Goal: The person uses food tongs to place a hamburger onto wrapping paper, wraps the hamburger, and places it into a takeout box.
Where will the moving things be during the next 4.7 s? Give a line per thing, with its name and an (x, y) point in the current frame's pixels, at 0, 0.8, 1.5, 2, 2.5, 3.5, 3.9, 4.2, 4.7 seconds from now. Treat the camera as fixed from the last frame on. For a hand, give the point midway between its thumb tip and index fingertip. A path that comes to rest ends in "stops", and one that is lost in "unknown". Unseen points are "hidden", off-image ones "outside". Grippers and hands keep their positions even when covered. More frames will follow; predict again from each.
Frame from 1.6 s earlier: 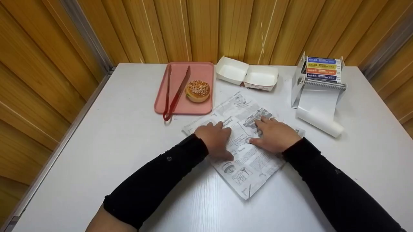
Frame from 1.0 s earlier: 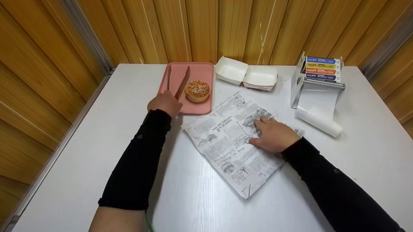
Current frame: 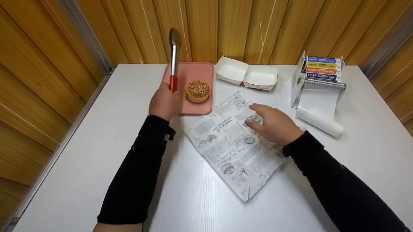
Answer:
red-handled metal tongs: (174, 70) (245, 87) (229, 102) (225, 107) (223, 107) (240, 103) (274, 122) (277, 128) (278, 129)
sesame-bun hamburger: (197, 92) (197, 92) (197, 92) (197, 92) (197, 91) (214, 86) (245, 109) (247, 115) (247, 117)
left hand: (180, 92) (244, 123) (224, 142) (224, 143) (224, 143) (225, 142) (228, 140) stops
right hand: (250, 116) (243, 106) (237, 105) (230, 115) (227, 113) (255, 113) (293, 136) (297, 142) (299, 141)

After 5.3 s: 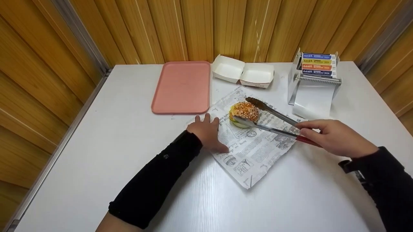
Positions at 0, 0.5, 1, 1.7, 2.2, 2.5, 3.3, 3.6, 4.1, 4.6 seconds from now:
red-handled metal tongs: (279, 124) (280, 121) (262, 108) (228, 100) (185, 87) (179, 89) (180, 91) (178, 91) (176, 95) (176, 95)
left hand: (226, 136) (227, 136) (230, 122) (235, 107) (190, 93) (182, 98) (182, 102) (180, 99) (213, 107) (227, 132)
right hand: (302, 132) (303, 131) (277, 123) (236, 125) (264, 124) (273, 126) (277, 128) (276, 128) (276, 124) (278, 113)

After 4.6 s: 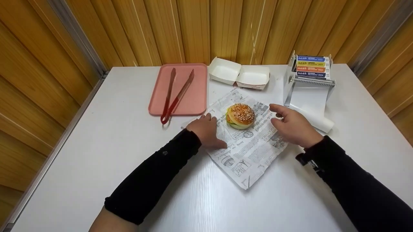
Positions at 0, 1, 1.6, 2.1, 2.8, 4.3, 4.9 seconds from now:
left hand: (224, 133) (224, 138) (224, 138) (225, 139) (226, 136) (226, 136) (240, 120)
right hand: (273, 114) (260, 98) (255, 97) (250, 98) (250, 100) (254, 125) (249, 131)

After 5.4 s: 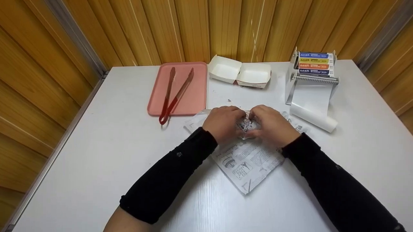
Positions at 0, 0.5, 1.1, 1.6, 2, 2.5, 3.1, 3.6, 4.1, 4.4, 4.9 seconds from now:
newsprint-patterned wrapping paper: (245, 143) (246, 142) (247, 143) (246, 142) (240, 134) (239, 134) (239, 134) (243, 125) (243, 126) (244, 126) (240, 127)
left hand: (249, 127) (249, 128) (250, 129) (250, 130) (240, 124) (239, 123) (240, 125) (241, 123) (245, 112) (244, 124) (241, 123)
right hand: (251, 131) (251, 131) (253, 132) (254, 136) (255, 158) (254, 159) (257, 144) (253, 136) (260, 124) (263, 123) (249, 125)

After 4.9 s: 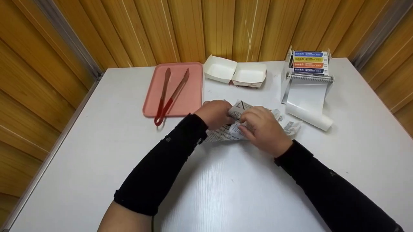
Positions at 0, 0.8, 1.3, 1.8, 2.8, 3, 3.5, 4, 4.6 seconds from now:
left hand: (237, 124) (234, 108) (233, 108) (233, 110) (239, 130) (240, 130) (240, 127) (240, 125) (239, 123)
right hand: (244, 125) (240, 127) (239, 127) (236, 129) (235, 133) (235, 133) (236, 132) (239, 130) (232, 128)

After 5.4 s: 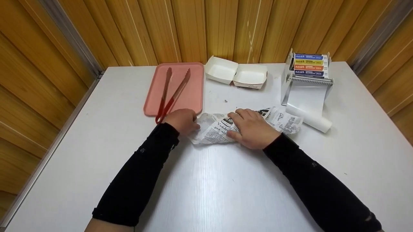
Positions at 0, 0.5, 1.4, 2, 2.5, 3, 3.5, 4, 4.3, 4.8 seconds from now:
newsprint-patterned wrapping paper: (226, 128) (226, 127) (226, 127) (226, 127) (226, 126) (232, 127) (241, 122) (245, 123) (246, 124) (251, 133)
left hand: (200, 127) (208, 118) (204, 126) (204, 117) (221, 108) (231, 120) (240, 123) (246, 122) (249, 122) (250, 123)
right hand: (232, 125) (232, 124) (233, 124) (233, 124) (232, 124) (238, 124) (243, 124) (245, 124) (246, 123) (252, 125)

